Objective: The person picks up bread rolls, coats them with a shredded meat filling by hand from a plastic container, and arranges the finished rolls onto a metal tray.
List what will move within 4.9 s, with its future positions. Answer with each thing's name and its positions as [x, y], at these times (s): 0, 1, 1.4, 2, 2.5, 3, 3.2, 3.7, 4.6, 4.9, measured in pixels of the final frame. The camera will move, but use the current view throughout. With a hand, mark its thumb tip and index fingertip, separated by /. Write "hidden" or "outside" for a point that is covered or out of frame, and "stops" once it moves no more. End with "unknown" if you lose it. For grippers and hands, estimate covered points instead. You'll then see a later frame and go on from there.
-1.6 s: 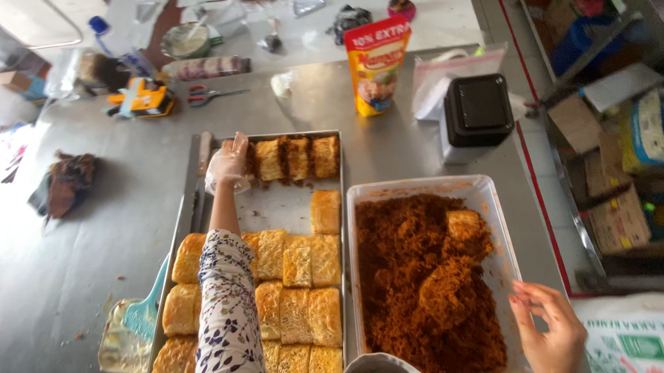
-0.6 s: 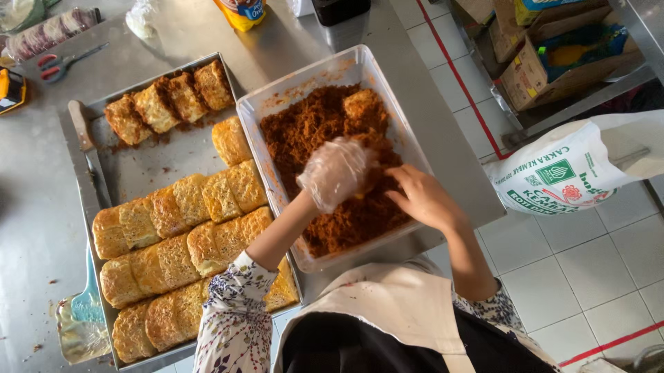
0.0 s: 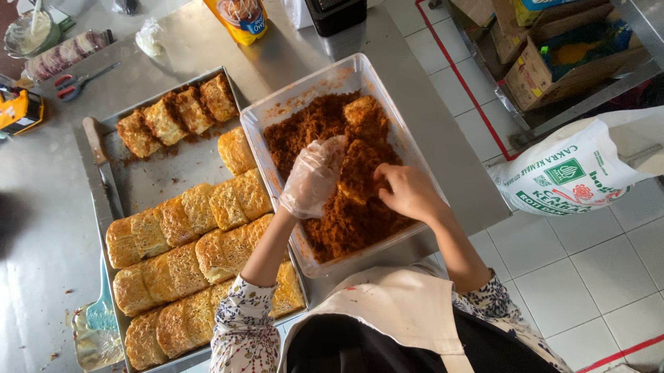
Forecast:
floss-coated bread roll: [358, 172] [372, 174] [350, 160] [334, 171] [311, 171] [306, 165] [309, 163] [311, 170] [312, 153] [311, 155]
left hand: [335, 159]/[341, 142] [371, 192]/[377, 148] [339, 159]/[329, 126] [323, 179]/[336, 151] [293, 158]/[294, 154] [295, 209]/[284, 160] [264, 166]/[292, 146] [290, 159]/[317, 151] [309, 146]/[314, 142] [309, 149]/[317, 143]
right hand: [383, 190]/[380, 179] [402, 186]/[397, 173] [377, 199]/[387, 159] [356, 199]/[359, 163] [359, 201]/[325, 195] [368, 174]/[357, 166] [321, 180]/[314, 143] [314, 167]/[303, 152] [330, 168]/[324, 150] [328, 168]/[326, 159]

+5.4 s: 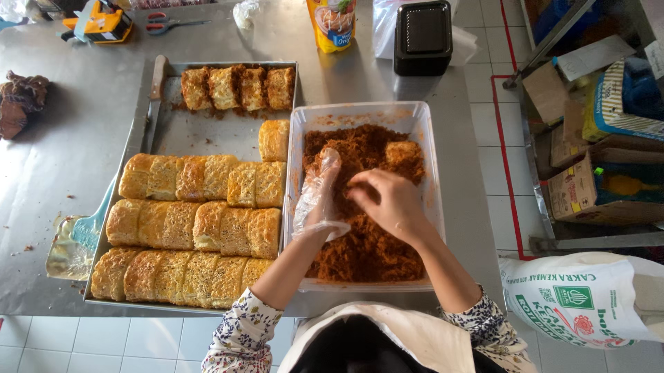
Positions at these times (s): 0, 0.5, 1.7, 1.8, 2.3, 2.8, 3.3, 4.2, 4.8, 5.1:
floss-coated bread roll: [334, 176] [335, 180] [328, 175] [330, 175] [331, 175] [328, 174] [335, 177] [359, 190] [367, 187] [358, 185]
left hand: [333, 168]/[354, 177] [331, 171]/[350, 171] [324, 164]/[347, 173] [319, 170]/[343, 174] [324, 179]/[333, 175] [310, 171]/[326, 160] [326, 163]/[354, 175] [331, 156]/[343, 168] [364, 205]/[359, 170] [366, 224]/[380, 176]
right hand: [352, 195]/[356, 180] [363, 181]/[367, 179] [357, 200]/[333, 177] [356, 200]/[331, 174] [342, 196]/[346, 192] [348, 209]/[343, 200] [344, 171]/[345, 163] [359, 226]/[370, 146] [367, 225]/[394, 138] [356, 225]/[382, 144]

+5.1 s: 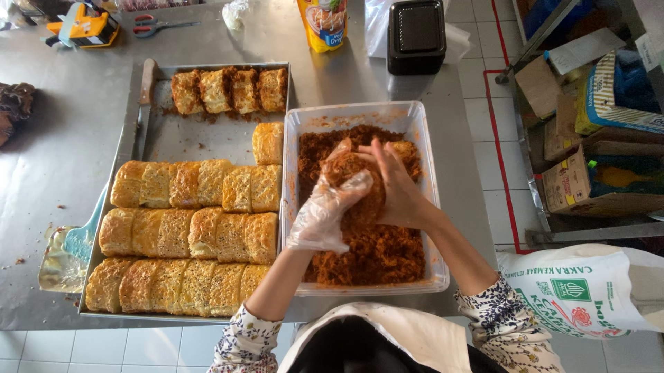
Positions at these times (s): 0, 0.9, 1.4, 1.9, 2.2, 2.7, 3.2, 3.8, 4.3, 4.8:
floss-coated bread roll: [355, 186] [334, 181] [334, 182] [332, 179] [336, 176] [324, 175] [323, 179] [324, 171] [313, 175] [312, 172]
left hand: [364, 226]/[377, 177] [357, 199]/[321, 160] [324, 175]/[314, 168] [325, 180]/[325, 173] [360, 245]/[342, 177] [323, 177]/[349, 186] [355, 254]/[335, 164] [334, 176]/[351, 179] [315, 174]/[324, 179] [324, 179]/[328, 162]
right hand: [354, 227]/[377, 145] [354, 217]/[362, 159] [382, 199]/[373, 198] [355, 174]/[355, 156] [354, 175]/[352, 168] [351, 208]/[343, 193] [357, 195]/[352, 189] [353, 198]/[347, 170] [336, 220]/[336, 203] [365, 253]/[346, 237]

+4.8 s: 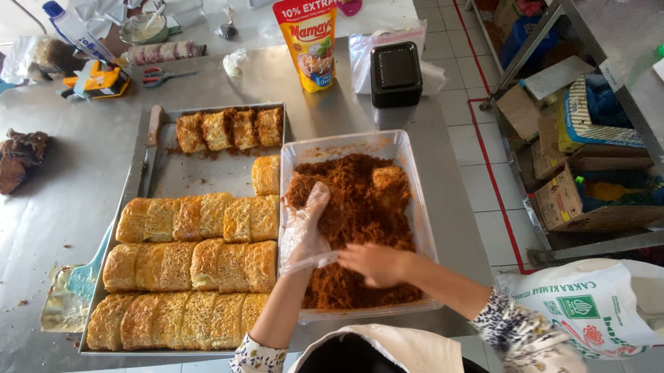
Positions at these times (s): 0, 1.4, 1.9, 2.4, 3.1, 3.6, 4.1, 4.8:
floss-coated bread roll: [309, 197] [319, 195] [326, 197] [322, 196] [327, 195] [318, 197] [320, 201] [338, 206]
left hand: [321, 203]/[324, 187] [354, 275]/[337, 199] [356, 272]/[340, 201] [338, 207]/[327, 192] [360, 247]/[336, 186] [322, 194]/[312, 186] [295, 198]/[310, 191] [316, 186]/[323, 198]
right hand: [361, 274]/[342, 259] [355, 202]/[354, 195] [356, 176]/[354, 170] [351, 198]/[351, 184] [346, 193]/[341, 182] [341, 208]/[338, 192] [330, 204]/[323, 189] [353, 251]/[355, 159]

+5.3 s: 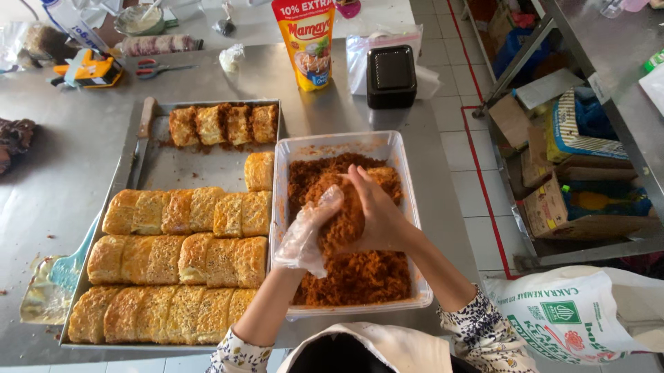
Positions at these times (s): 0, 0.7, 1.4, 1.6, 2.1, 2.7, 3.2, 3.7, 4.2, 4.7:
floss-coated bread roll: [340, 213] [322, 206] [161, 185] [135, 183] [84, 204] [44, 193] outside outside [9, 169] [146, 112]
wooden-handled knife: [141, 140] [141, 140] [141, 140] [141, 140] [180, 148] [183, 153] [132, 143] [143, 162] [153, 155] [142, 122]
long flat steel blade: [127, 151] [127, 151] [127, 151] [127, 151] [127, 151] [146, 137] [99, 138] [116, 157] [128, 153] [116, 142]
left hand: [335, 200]/[344, 189] [313, 275]/[348, 230] [136, 185]/[155, 177] [120, 182]/[138, 167] [81, 212]/[110, 197] [36, 206]/[96, 187] outside/[23, 193] outside outside/[27, 165] [172, 120]/[166, 103]
right hand: [337, 256]/[357, 164] [321, 257]/[339, 169] [338, 225]/[343, 170] [236, 172]/[227, 124] [162, 153]/[185, 116] [175, 134]/[181, 138] [128, 122]/[124, 129] [140, 138]/[141, 140] [137, 137]/[156, 133] [241, 161]/[243, 138]

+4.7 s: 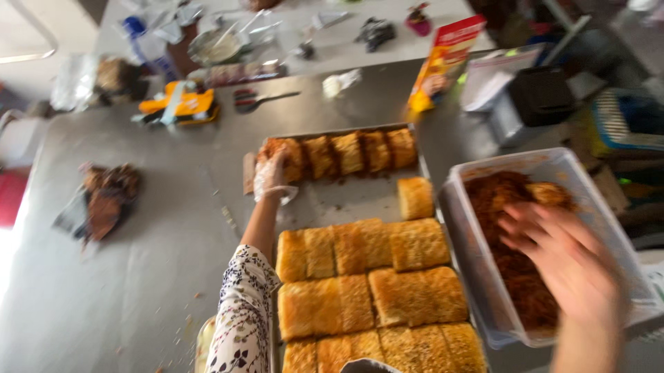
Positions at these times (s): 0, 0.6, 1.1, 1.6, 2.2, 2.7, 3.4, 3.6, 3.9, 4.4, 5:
floss-coated bread roll: [282, 160] [325, 157] [452, 166] stops
golden bread roll: [548, 195] [548, 195] [548, 195] [549, 194] [613, 211] [569, 221] [612, 234] [599, 237] [613, 278] [624, 269] [558, 262]
left hand: [297, 164]/[283, 145] [343, 142]/[324, 127] [568, 200]/[550, 173] [552, 215]/[543, 183] [601, 237]/[585, 199] [572, 206]/[550, 191] [635, 256]/[627, 227] [613, 257]/[621, 230] [610, 293]/[622, 259] [637, 289]/[591, 254] [552, 278]/[556, 256]
right hand: [571, 241]/[538, 210] [640, 309]/[634, 285] [551, 268]/[540, 234] [596, 300]/[572, 268] [614, 232]/[602, 217] [617, 252]/[593, 238] outside outside [645, 220]/[625, 199] [528, 229]/[510, 208] [572, 264]/[555, 241]

